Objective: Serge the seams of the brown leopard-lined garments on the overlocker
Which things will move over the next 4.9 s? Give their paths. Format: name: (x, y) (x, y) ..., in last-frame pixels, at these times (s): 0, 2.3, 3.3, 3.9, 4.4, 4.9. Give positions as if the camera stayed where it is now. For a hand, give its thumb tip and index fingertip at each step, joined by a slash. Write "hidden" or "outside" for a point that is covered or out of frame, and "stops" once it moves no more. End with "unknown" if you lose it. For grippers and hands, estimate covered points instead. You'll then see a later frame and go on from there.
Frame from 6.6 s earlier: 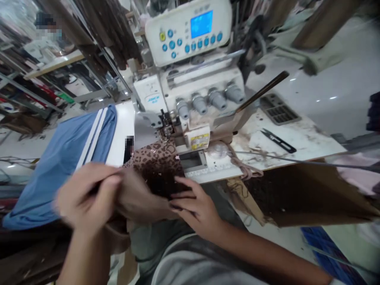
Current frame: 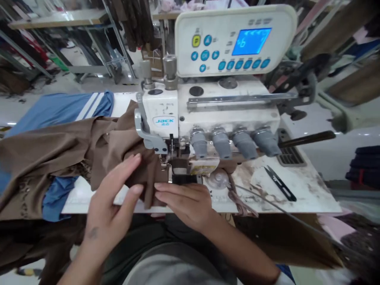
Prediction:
brown leopard-lined garment: (98, 158) outside (120, 214) (129, 201) (126, 199) (138, 198)
left hand: (134, 181)/(131, 154) (106, 186)/(102, 157) (103, 171)/(128, 164) (134, 168)/(136, 166) (114, 175)/(119, 177) (142, 167)/(135, 163)
right hand: (165, 202)/(154, 197) (155, 282)/(165, 261) (159, 206)/(163, 204) (147, 203)/(147, 197) (116, 225)/(132, 229) (137, 229)/(142, 229)

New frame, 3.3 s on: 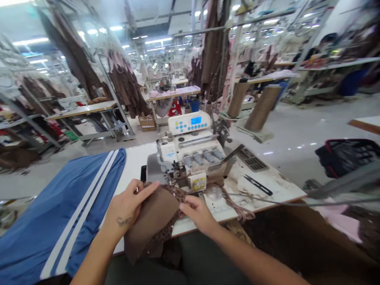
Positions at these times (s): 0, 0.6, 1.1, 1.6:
left hand: (139, 193)/(155, 184) (157, 188)/(157, 188) (148, 192)/(149, 194) (162, 186)/(157, 185)
right hand: (178, 206)/(180, 213) (168, 218)/(167, 215) (147, 245)/(159, 251) (162, 258)/(166, 260)

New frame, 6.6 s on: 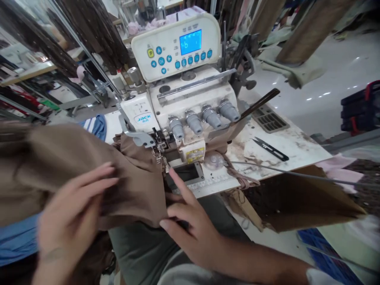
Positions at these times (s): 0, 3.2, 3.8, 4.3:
brown leopard-lined garment: (104, 182) (130, 171) (134, 168) (117, 159)
right hand: (162, 219)/(168, 228) (163, 214)/(180, 221) (161, 187)/(181, 199) (159, 186)/(161, 199)

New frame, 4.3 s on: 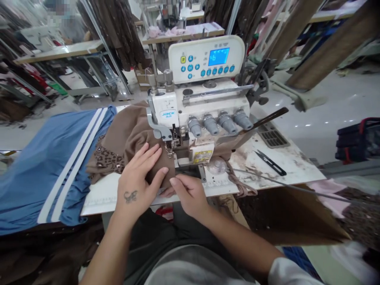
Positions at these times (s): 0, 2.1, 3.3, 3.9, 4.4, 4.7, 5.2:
brown leopard-lined garment: (134, 146) (133, 259) (161, 181) (141, 196) (157, 186) (157, 188) (158, 183)
left hand: (165, 167)/(162, 148) (139, 247)/(144, 213) (150, 174)/(155, 158) (160, 166)/(166, 165) (151, 167)/(158, 163) (155, 162)/(161, 161) (159, 148)/(156, 151)

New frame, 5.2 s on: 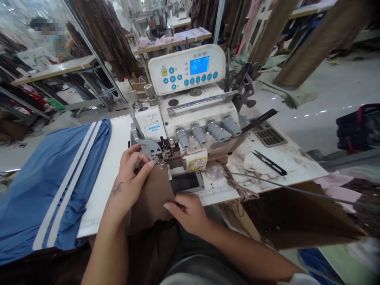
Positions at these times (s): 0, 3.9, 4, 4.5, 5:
brown leopard-lined garment: (151, 199) hidden (101, 207) (94, 204) (103, 200)
right hand: (163, 204)/(181, 215) (169, 226)/(170, 218) (161, 211)/(160, 204) (161, 198)/(171, 207) (166, 188)/(176, 203)

